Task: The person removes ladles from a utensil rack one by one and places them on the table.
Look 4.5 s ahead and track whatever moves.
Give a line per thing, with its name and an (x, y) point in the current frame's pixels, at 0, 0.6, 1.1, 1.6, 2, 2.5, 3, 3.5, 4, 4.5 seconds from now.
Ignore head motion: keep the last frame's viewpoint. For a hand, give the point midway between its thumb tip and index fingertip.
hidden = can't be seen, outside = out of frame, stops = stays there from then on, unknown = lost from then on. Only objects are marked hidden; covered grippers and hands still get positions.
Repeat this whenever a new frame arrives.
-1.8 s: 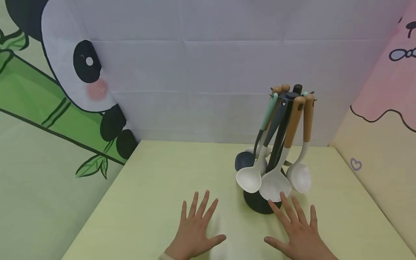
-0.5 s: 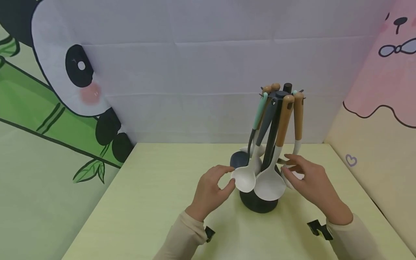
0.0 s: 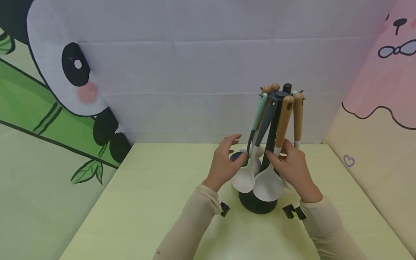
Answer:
black utensil rack with hanging ladles: (268, 152) (269, 152) (269, 151) (269, 154) (272, 160) (274, 170) (276, 180) (279, 187) (284, 182) (287, 175)
black ladle with mint handle: (252, 134) (253, 134) (252, 135) (251, 138) (253, 144) (254, 155) (255, 163) (257, 173) (262, 170) (264, 163)
white ladle with gray handle: (256, 147) (256, 147) (258, 145) (258, 149) (262, 156) (264, 170) (267, 182) (270, 194) (277, 190) (281, 182)
left hand: (238, 144) (253, 134) (252, 135) (252, 138) (252, 144) (252, 148) (253, 153) (255, 164) (261, 162) (263, 157)
right hand: (265, 148) (265, 144) (266, 146) (265, 148) (266, 152) (268, 162) (268, 172) (270, 180) (274, 178) (277, 172)

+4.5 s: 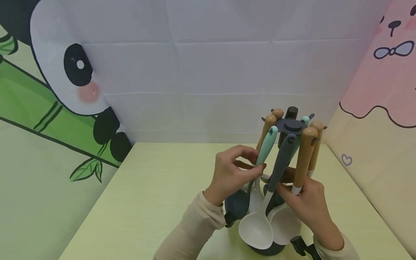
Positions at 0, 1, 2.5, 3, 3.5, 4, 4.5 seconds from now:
black utensil rack with hanging ladles: (278, 183) (273, 194) stops
black ladle with mint handle: (256, 169) (255, 170) (248, 180) (248, 180) (246, 181) (243, 181) (236, 179)
white ladle with gray handle: (270, 190) (264, 204) stops
left hand: (255, 162) (254, 162) (249, 170) (250, 170) (248, 171) (244, 170) (237, 167)
right hand: (270, 179) (309, 117) (293, 130) stops

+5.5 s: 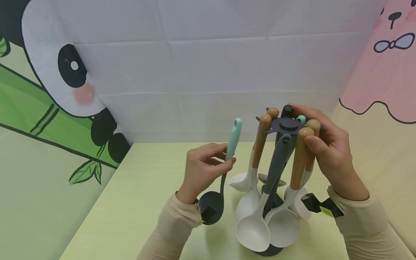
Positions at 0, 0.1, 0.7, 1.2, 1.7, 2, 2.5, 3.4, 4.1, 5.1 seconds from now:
black ladle with mint handle: (226, 168) (225, 167) (219, 166) (214, 166) (207, 167) (201, 167) (193, 168) (182, 169) (170, 173) (159, 178)
left hand: (227, 155) (227, 154) (220, 152) (215, 149) (208, 148) (203, 148) (195, 148) (184, 148) (173, 150) (162, 153)

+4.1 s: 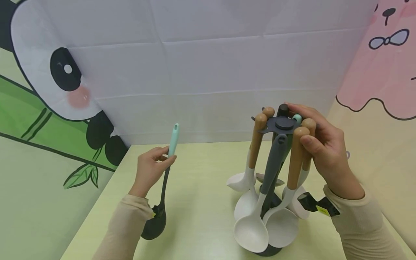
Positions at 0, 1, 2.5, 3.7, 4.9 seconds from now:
black ladle with mint handle: (166, 176) (156, 180) (136, 194) (124, 203) (122, 207)
left hand: (169, 152) (159, 155) (139, 168) (127, 178) (124, 187)

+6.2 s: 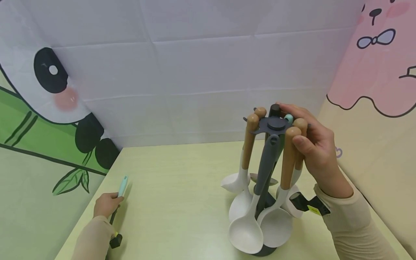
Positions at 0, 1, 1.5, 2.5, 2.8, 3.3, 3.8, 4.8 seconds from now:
right hand: (279, 119) (279, 119) (279, 119) (281, 118) (281, 118) (286, 114) (282, 118) (281, 118)

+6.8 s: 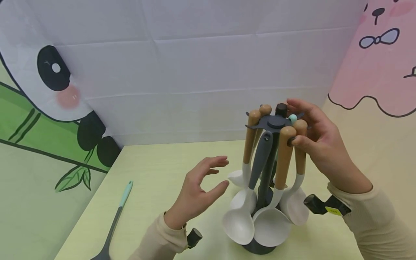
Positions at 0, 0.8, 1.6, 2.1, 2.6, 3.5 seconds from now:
black utensil rack with hanging ladles: (266, 180) (267, 180) (271, 171) (269, 171) (263, 182) (267, 176)
white ladle with gray handle: (251, 188) (250, 188) (258, 173) (254, 173) (243, 188) (250, 178)
left hand: (221, 170) (248, 183) (252, 174) (248, 174) (244, 184) (246, 178)

